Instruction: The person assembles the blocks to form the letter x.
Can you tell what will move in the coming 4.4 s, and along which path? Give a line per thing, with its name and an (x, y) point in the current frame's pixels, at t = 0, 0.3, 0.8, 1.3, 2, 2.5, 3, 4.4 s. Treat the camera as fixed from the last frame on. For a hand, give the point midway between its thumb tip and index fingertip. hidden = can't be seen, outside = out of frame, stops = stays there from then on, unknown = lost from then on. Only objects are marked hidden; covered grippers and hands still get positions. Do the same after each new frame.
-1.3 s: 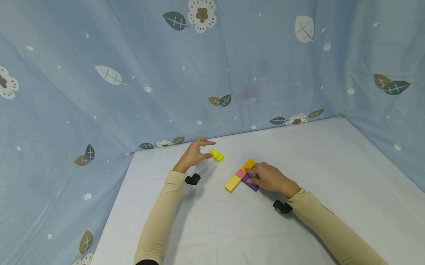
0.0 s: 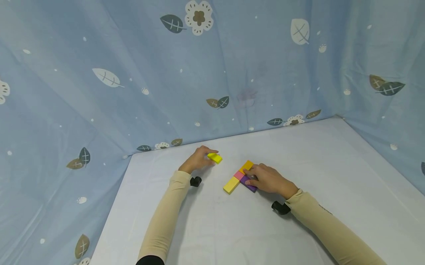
left hand: (214, 158) (215, 160) (215, 161) (215, 161) (214, 161) (214, 161) (216, 162) (221, 166)

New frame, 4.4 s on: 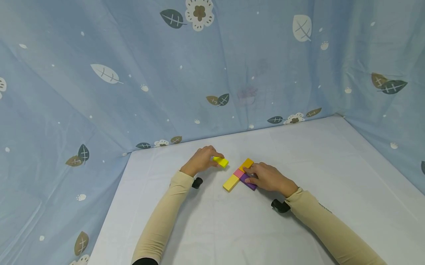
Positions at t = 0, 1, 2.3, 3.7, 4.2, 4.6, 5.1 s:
bright yellow rectangular block: (221, 161) (225, 165) (228, 167) stops
left hand: (221, 164) (224, 168) (228, 170) stops

